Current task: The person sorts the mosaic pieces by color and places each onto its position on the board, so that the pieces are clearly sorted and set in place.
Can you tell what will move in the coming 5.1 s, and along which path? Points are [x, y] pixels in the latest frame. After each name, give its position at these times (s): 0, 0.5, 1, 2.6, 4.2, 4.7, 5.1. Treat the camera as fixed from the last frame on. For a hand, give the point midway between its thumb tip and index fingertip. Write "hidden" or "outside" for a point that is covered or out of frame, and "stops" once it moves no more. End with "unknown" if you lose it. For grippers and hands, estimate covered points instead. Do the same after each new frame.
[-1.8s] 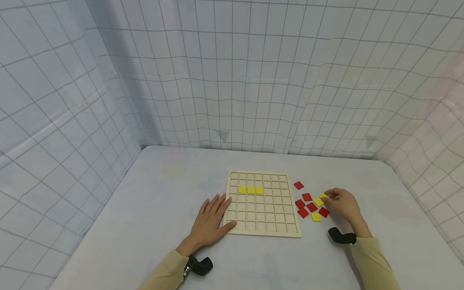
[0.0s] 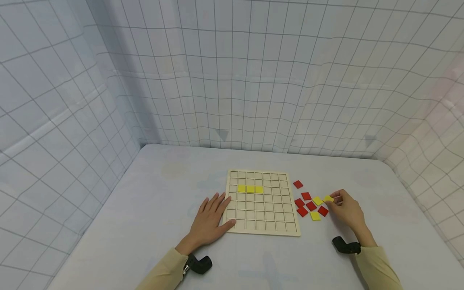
yellow square tile: [328, 199] [329, 200] [323, 197] [277, 190] [269, 190] stops
right hand: [321, 200] [322, 202] [317, 199] [272, 189] [263, 189] stops

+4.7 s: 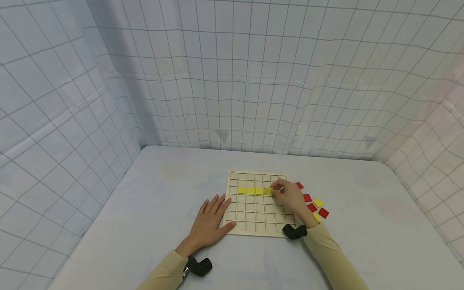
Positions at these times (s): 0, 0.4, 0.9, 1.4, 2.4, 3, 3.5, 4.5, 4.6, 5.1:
right hand: [263, 190] [263, 190] [263, 191] [263, 190] [262, 192] [262, 192] [262, 191] [287, 195] [291, 195] [307, 197]

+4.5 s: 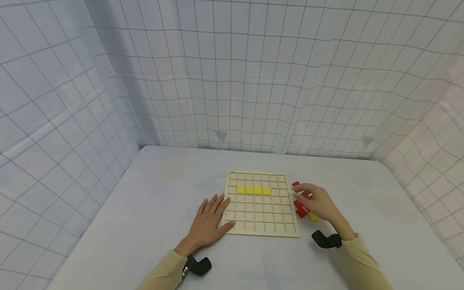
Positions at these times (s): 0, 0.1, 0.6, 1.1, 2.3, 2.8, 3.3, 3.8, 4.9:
right hand: [285, 194] [290, 194] [306, 197] [307, 200] [310, 203] [310, 202] [311, 202] [311, 201] [313, 198]

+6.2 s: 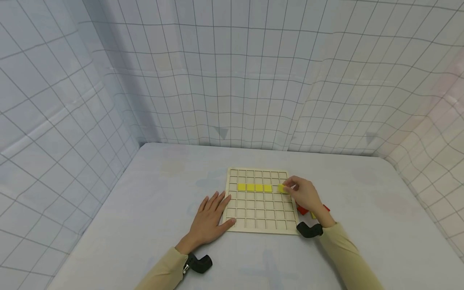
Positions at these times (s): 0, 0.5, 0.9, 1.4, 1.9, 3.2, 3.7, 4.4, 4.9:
right hand: [276, 187] [272, 187] [271, 186] [270, 187] [269, 188] [287, 196] [300, 208] [305, 213] [306, 216]

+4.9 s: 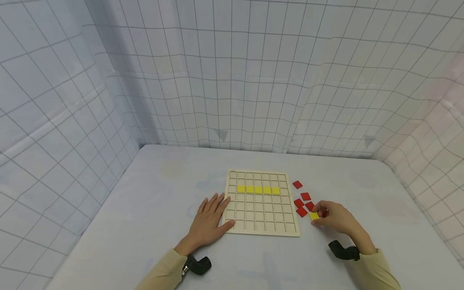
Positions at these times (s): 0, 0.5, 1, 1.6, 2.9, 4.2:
yellow square tile: [314, 216] [314, 217] [314, 216] [310, 209] [285, 191] [284, 191]
right hand: [305, 218] [305, 220] [305, 218] [302, 210] [280, 189] [278, 189]

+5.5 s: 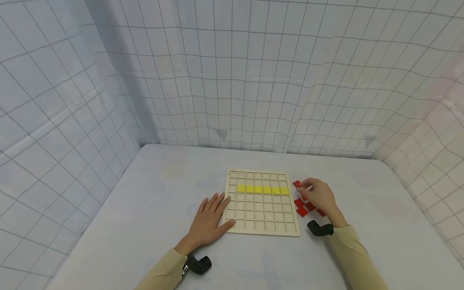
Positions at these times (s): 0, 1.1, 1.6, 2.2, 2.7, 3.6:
red square tile: [297, 184] [298, 184] [299, 186] [296, 187] [276, 189] [245, 195]
right hand: [292, 188] [292, 186] [294, 186] [291, 185] [271, 189] [240, 194]

